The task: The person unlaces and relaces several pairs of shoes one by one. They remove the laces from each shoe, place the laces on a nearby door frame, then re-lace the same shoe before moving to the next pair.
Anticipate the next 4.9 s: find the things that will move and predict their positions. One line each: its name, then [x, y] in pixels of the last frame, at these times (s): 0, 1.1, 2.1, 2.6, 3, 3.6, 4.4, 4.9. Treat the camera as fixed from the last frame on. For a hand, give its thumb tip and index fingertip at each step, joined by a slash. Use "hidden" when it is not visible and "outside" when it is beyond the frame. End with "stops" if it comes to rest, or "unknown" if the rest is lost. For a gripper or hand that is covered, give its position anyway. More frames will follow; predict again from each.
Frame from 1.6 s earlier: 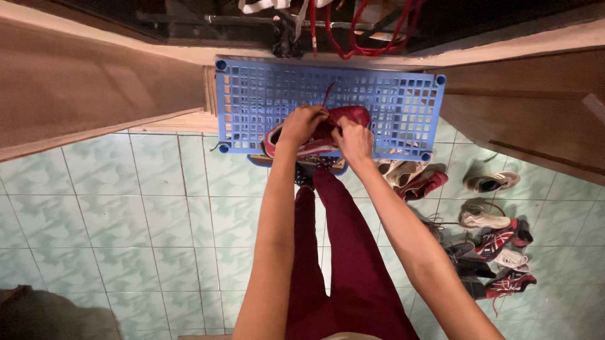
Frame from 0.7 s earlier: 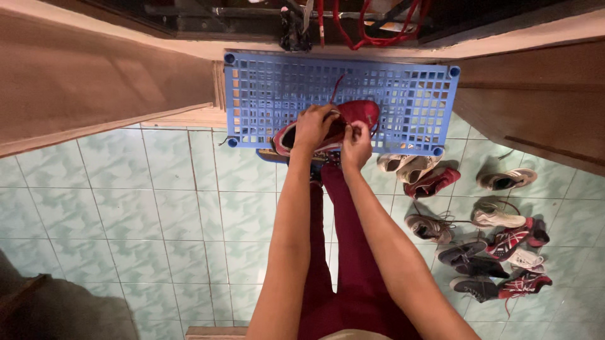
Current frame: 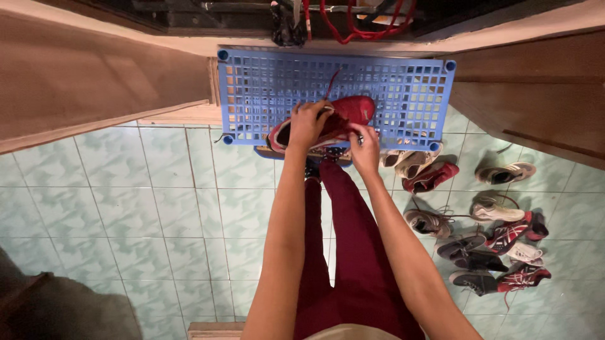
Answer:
red shoelace: [344, 122] [363, 125] [366, 125] [366, 126] [363, 127] [359, 128] [355, 129] [348, 142]
left hand: [330, 111]/[329, 108] [332, 124]/[334, 117] [331, 121]/[327, 118] [331, 119]/[327, 118] [333, 123]/[329, 119] [332, 124]/[327, 119] [330, 134]/[315, 120] [310, 148]/[309, 136]
right hand: [351, 133]/[351, 124] [339, 135]/[346, 132] [350, 142]/[344, 132] [342, 135]/[347, 132] [359, 130]/[355, 135] [357, 130]/[350, 140] [345, 140]/[344, 136] [352, 144]/[345, 144]

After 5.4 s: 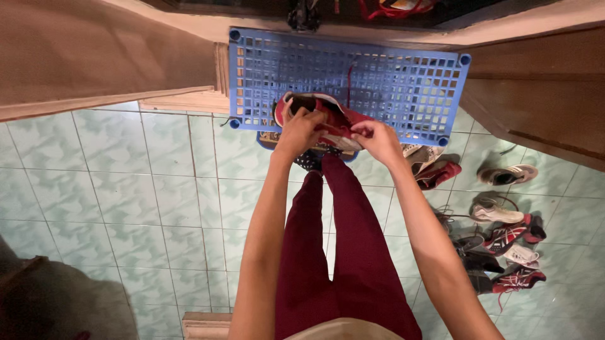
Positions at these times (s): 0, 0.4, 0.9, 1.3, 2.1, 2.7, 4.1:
red shoelace: [349, 129] [350, 123] [363, 129] [352, 127] [382, 135] [351, 129] [386, 127]
left hand: [323, 134]/[324, 123] [327, 130]/[322, 116] [329, 127]/[324, 112] [325, 128]/[323, 115] [327, 127]/[324, 121] [330, 128]/[326, 123] [334, 127]/[328, 124]
right hand: [354, 137]/[355, 128] [351, 134]/[352, 131] [384, 132]/[378, 136] [350, 135]/[359, 130] [412, 124]/[410, 123] [352, 128]/[357, 127] [368, 119]/[361, 124]

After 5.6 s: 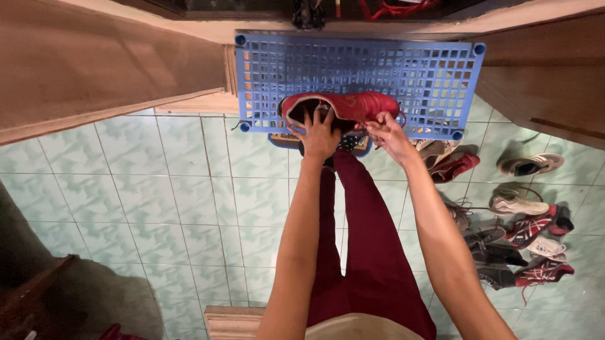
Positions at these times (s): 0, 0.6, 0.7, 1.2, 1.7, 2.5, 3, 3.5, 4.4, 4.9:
right hand: [371, 129]/[381, 123] [390, 102]/[396, 96] [374, 117]/[380, 119] [359, 121]/[364, 117] [381, 118]/[385, 106] [344, 133]/[347, 128] [355, 130]/[349, 131] [351, 135]/[353, 133] [374, 132]/[369, 143] [385, 111]/[371, 103]

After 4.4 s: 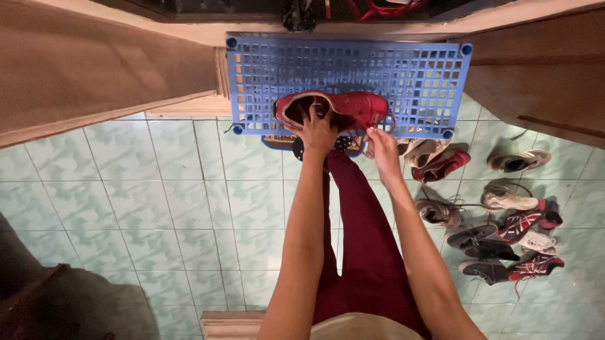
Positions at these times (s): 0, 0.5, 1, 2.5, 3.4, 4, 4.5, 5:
left hand: [334, 125]/[332, 109] [333, 124]/[331, 106] [334, 123]/[331, 103] [335, 124]/[330, 105] [333, 127]/[330, 110] [333, 123]/[330, 107] [329, 119]/[327, 105] [338, 110]/[326, 105]
right hand: [371, 129]/[366, 140] [382, 108]/[368, 101] [429, 118]/[420, 113] [340, 129]/[340, 136] [343, 140]/[346, 130] [350, 154]/[346, 150] [387, 122]/[393, 108] [351, 120]/[359, 120]

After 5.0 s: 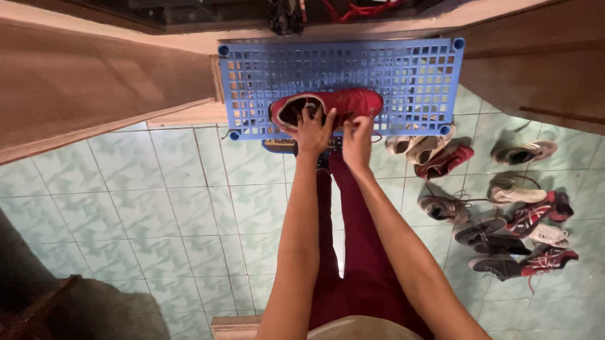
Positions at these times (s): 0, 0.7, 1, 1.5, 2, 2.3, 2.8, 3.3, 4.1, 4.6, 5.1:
red sneaker: [326, 110] [326, 109] [326, 109] [326, 109] [326, 109] [326, 107] [324, 108] [327, 107] [343, 112] stops
red shoelace: [365, 133] [346, 125] [344, 137] [344, 169] [362, 130] [342, 120] [342, 140] [349, 143] [367, 164] [399, 168] [389, 114]
left hand: [333, 112]/[322, 108] [334, 112]/[324, 109] [333, 110]/[324, 106] [331, 111]/[324, 107] [332, 109]/[323, 107] [332, 109]/[323, 104] [333, 107]/[322, 106] [341, 113]/[321, 105] [380, 181]/[378, 148] [354, 182]/[351, 182] [399, 140]/[391, 134]
right hand: [347, 121]/[355, 121] [343, 122]/[344, 125] [342, 153]/[344, 161] [374, 207]/[382, 221] [351, 138]/[355, 133] [339, 114]/[342, 115] [342, 149]/[342, 152] [376, 135]/[365, 148] [379, 154]/[364, 166] [546, 140]/[525, 138] [387, 140]/[385, 118]

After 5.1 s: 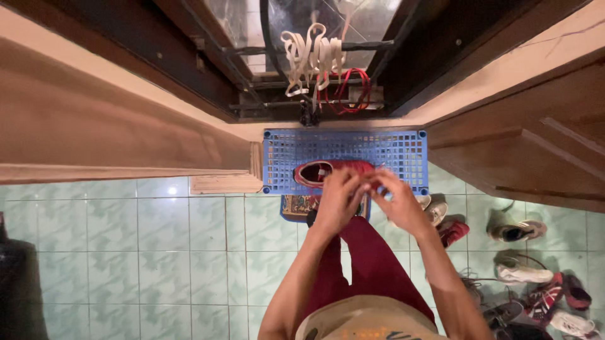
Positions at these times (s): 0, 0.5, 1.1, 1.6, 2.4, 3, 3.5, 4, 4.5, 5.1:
red sneaker: [332, 173] [332, 173] [332, 173] [332, 173] [332, 173] [327, 166] [324, 163] [354, 178] [379, 245] [426, 314]
red shoelace: [367, 181] [352, 112] [337, 76] [334, 74] [330, 92] [324, 89] stops
left hand: [367, 189]/[362, 186] [334, 102]/[332, 89] [345, 112]/[340, 97] [342, 112]/[338, 104] [332, 121]/[312, 106] [306, 181]/[306, 172] [308, 185]/[305, 179] [339, 220]/[345, 210] [354, 269]/[356, 243] [395, 339]/[402, 310]
right hand: [362, 192]/[360, 179] [355, 104]/[352, 108] [341, 61]/[341, 44] [327, 68]/[329, 55] [325, 84]/[330, 80] [332, 181]/[328, 174] [334, 195]/[332, 196] [343, 197]/[358, 197] [370, 272]/[377, 265] outside/[414, 339]

